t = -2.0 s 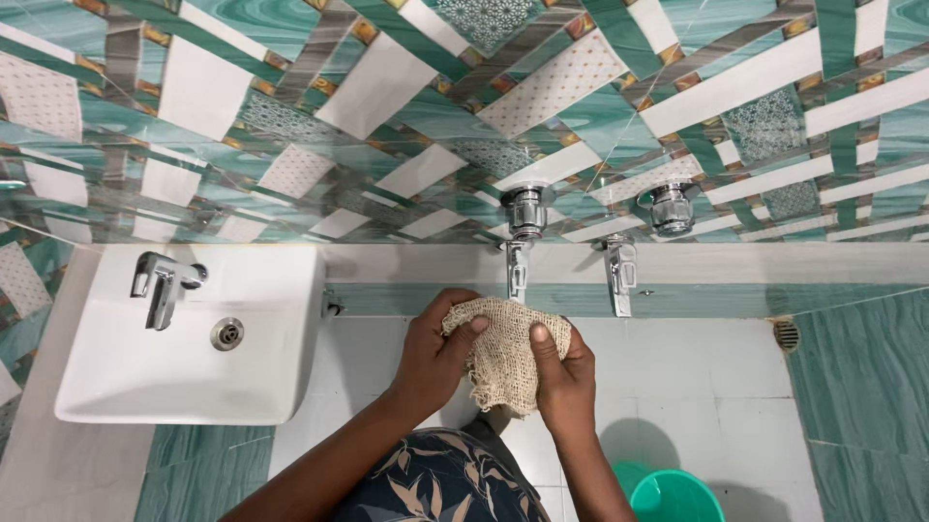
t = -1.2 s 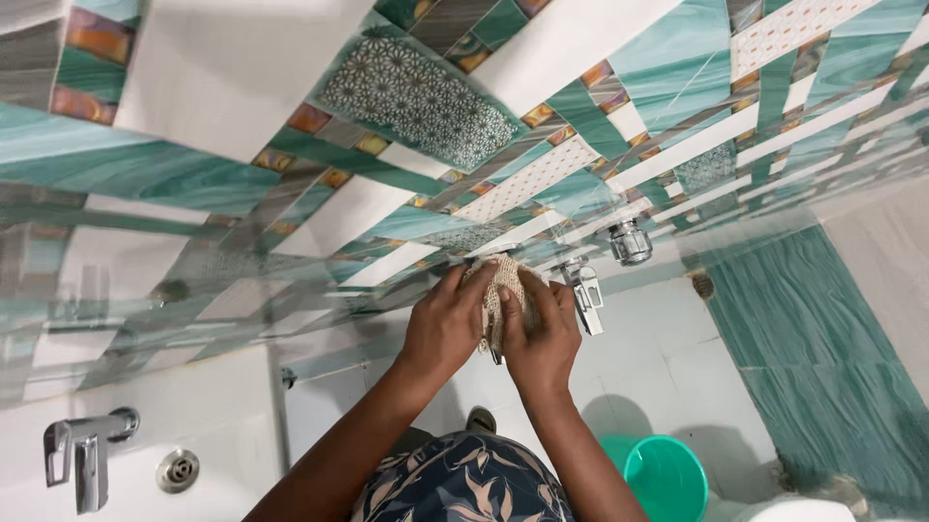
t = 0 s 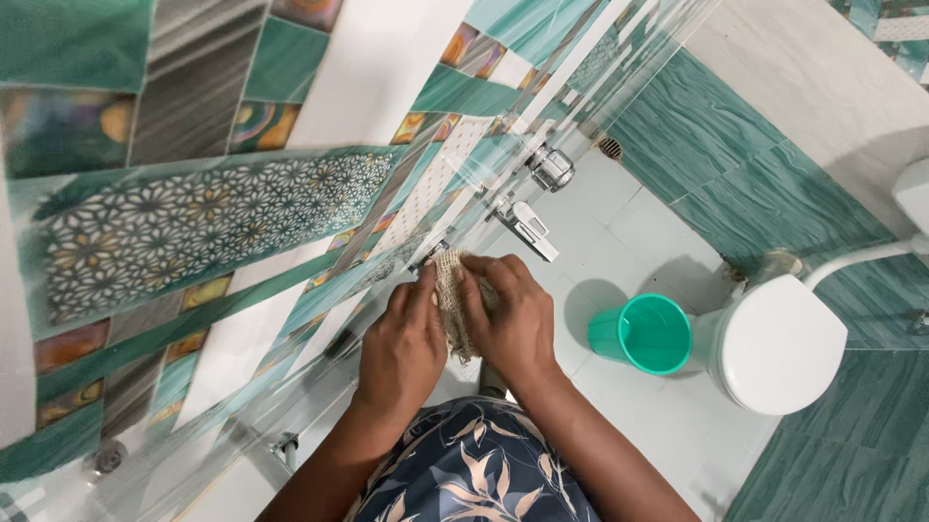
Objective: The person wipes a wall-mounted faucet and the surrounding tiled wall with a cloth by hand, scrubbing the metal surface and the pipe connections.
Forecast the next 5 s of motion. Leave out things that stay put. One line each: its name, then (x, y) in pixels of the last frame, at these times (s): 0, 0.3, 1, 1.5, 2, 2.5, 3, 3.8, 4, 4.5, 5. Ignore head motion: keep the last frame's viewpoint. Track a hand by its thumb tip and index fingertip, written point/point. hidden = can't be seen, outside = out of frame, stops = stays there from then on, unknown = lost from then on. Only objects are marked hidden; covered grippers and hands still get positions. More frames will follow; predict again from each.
beige woven cloth: (453, 300) (437, 293) (420, 301) (441, 302) (428, 313) (438, 310) (444, 299) (462, 298) (457, 286) (455, 282) (447, 276)
left hand: (431, 307)/(427, 265) (427, 311)/(419, 279) (405, 309)/(395, 271) (423, 309)/(409, 270) (412, 332)/(407, 292) (416, 310)/(408, 274) (435, 310)/(416, 248) (446, 315)/(434, 284) (445, 315)/(439, 283) (436, 309)/(439, 285) (443, 305)/(432, 276)
right hand: (462, 274)/(465, 263) (444, 285)/(441, 260) (423, 268)/(423, 256) (433, 257)/(439, 247) (423, 279)/(427, 268) (434, 260)/(437, 252) (444, 260)/(443, 252) (463, 249)/(449, 238) (460, 261)/(457, 245) (453, 249)/(455, 235) (450, 254)/(453, 238)

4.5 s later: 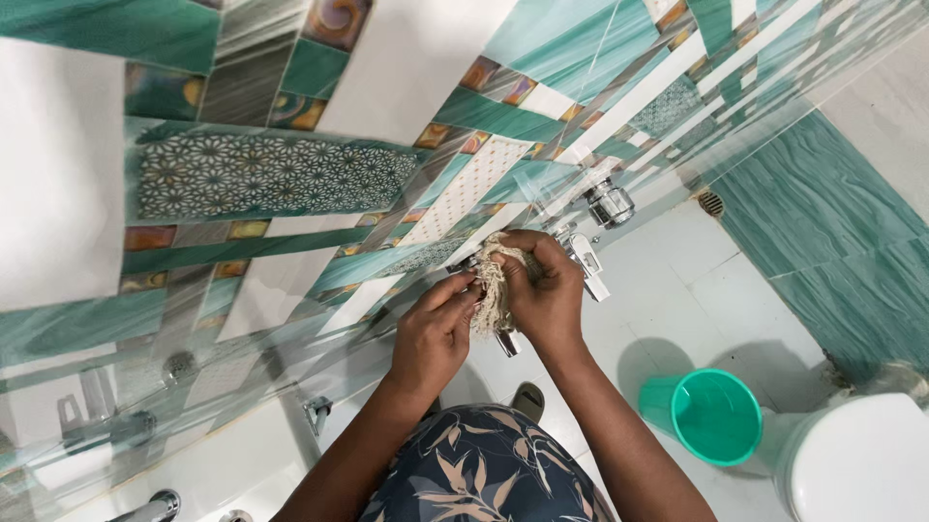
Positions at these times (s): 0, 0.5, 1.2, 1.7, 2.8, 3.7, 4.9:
beige woven cloth: (492, 284) (487, 277) (493, 289) (505, 285) (483, 309) (464, 348) (452, 313)
left hand: (471, 306)/(479, 284) (477, 303)/(473, 274) (479, 304)/(475, 283) (486, 305)/(475, 276) (480, 303)/(471, 272) (455, 373)/(453, 339) (438, 335)/(448, 306)
right hand: (497, 253)/(502, 240) (494, 258)/(501, 243) (497, 270)/(503, 258) (504, 259)/(509, 247) (487, 268)/(490, 259) (483, 349)/(496, 342) (450, 339)/(451, 323)

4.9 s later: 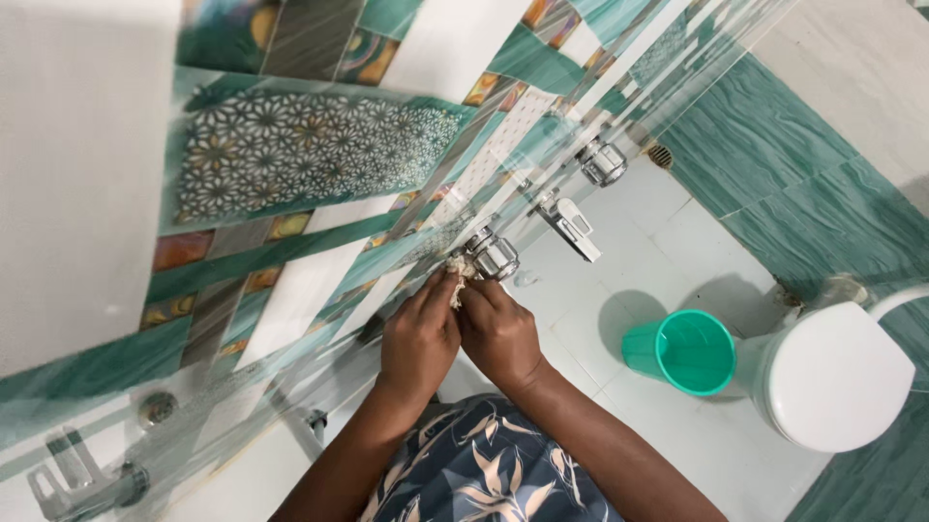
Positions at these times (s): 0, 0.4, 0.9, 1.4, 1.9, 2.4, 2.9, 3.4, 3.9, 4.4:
beige woven cloth: (459, 277) (458, 282) (476, 273) (480, 290) (491, 286) (469, 284) (460, 295) (459, 302) (492, 331) (569, 287)
left hand: (447, 301)/(454, 270) (441, 306)/(451, 271) (453, 305)/(463, 265) (462, 311)/(472, 263) (476, 282)/(487, 240) (450, 298)/(460, 256) (449, 311)/(456, 275) (451, 307)/(458, 272) (480, 344)/(480, 309) (603, 323)/(598, 257)
right hand: (459, 304)/(460, 287) (462, 311)/(462, 297) (475, 302)/(476, 284) (483, 287)/(486, 255) (507, 270)/(505, 244) (482, 284)/(477, 254) (466, 311)/(463, 279) (465, 315)/(463, 286) (515, 317)/(513, 296) (600, 279)/(565, 272)

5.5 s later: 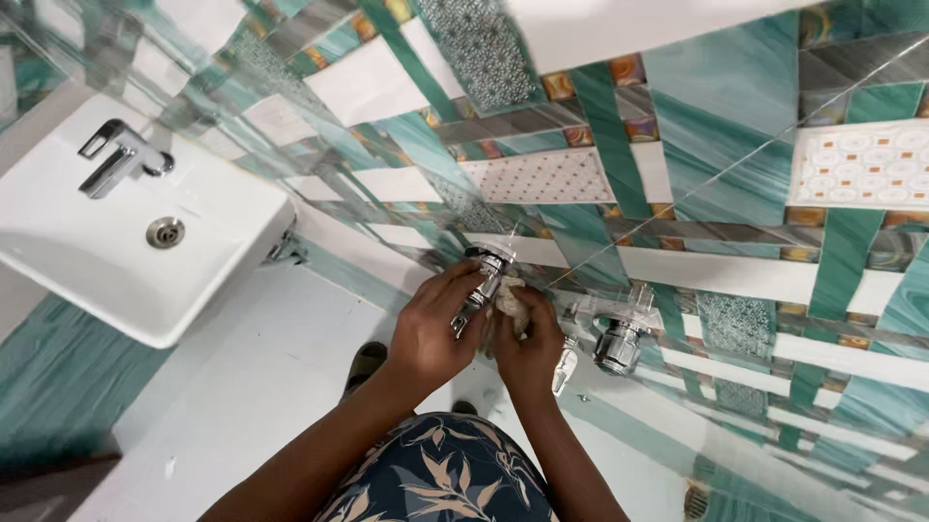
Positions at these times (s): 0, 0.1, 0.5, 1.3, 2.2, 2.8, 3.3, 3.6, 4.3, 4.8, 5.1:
left hand: (482, 311)/(481, 273) (480, 309)/(478, 266) (487, 315)/(482, 268) (508, 351)/(471, 297) (511, 355)/(479, 302) (511, 353)/(488, 313) (503, 351)/(486, 317) (507, 356)/(484, 320) (505, 355)/(484, 324) (517, 344)/(504, 313) (515, 335)/(505, 305)
right hand: (507, 311)/(518, 287) (509, 303)/(518, 279) (509, 298)/(517, 274) (523, 306)/(523, 285) (512, 314)/(519, 294) (512, 312)/(522, 290) (503, 311)/(512, 292) (504, 312)/(514, 294) (505, 316)/(514, 296) (518, 305)/(528, 283) (524, 302)/(533, 280)

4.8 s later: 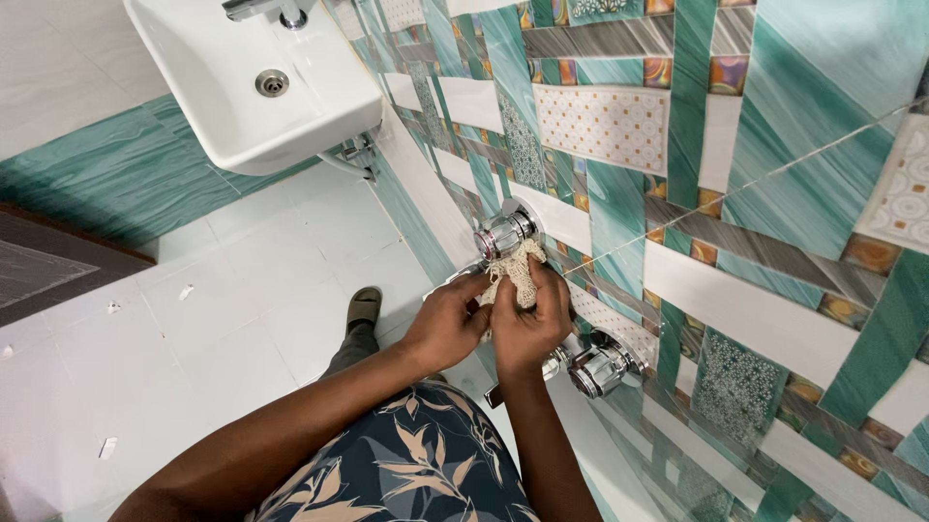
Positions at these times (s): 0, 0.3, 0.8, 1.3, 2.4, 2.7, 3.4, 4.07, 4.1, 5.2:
beige woven cloth: (512, 271) (521, 262) (476, 288) (486, 279) (477, 255) (471, 248) (469, 245) (474, 246) (475, 246) (468, 242)
left hand: (490, 310)/(496, 275) (493, 300)/(501, 268) (456, 278)/(461, 277) (442, 262)/(462, 272) (468, 229)/(475, 217) (432, 250)/(461, 171) (439, 222)/(451, 219) (441, 241)/(448, 234) stops
right hand: (512, 272)/(533, 254) (519, 272)/(539, 253) (503, 282)/(514, 259) (499, 300)/(522, 264) (517, 274)/(514, 273) (510, 268)/(508, 267) (470, 277)/(500, 244) (488, 278)/(494, 264) (490, 277)/(495, 264) (478, 285)/(488, 269)

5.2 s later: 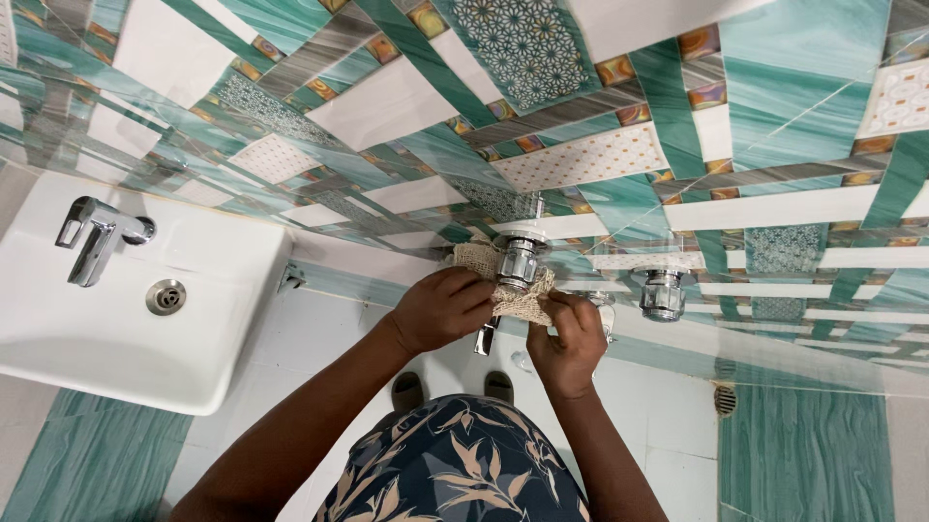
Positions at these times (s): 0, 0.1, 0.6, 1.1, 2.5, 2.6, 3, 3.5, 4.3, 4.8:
beige woven cloth: (508, 293) (497, 282) (495, 274) (492, 264) (473, 263) (469, 272) (454, 259) (464, 273) (502, 268) (497, 268)
left hand: (482, 309)/(484, 305) (474, 297)/(480, 289) (483, 306)/(485, 297) (473, 283)/(475, 277) (443, 253)/(449, 248) (438, 255)/(446, 254) (449, 230)/(460, 194) (450, 237)/(470, 226) (476, 263)/(491, 229) (467, 286)/(479, 247)
right hand: (539, 315)/(542, 300) (530, 312)/(534, 300) (542, 294)/(548, 287) (534, 295)/(542, 288) (482, 288)/(493, 286) (479, 296)/(496, 294) (493, 255)/(519, 248) (507, 243)/(510, 244) (498, 260)/(521, 235) (498, 290)/(508, 270)

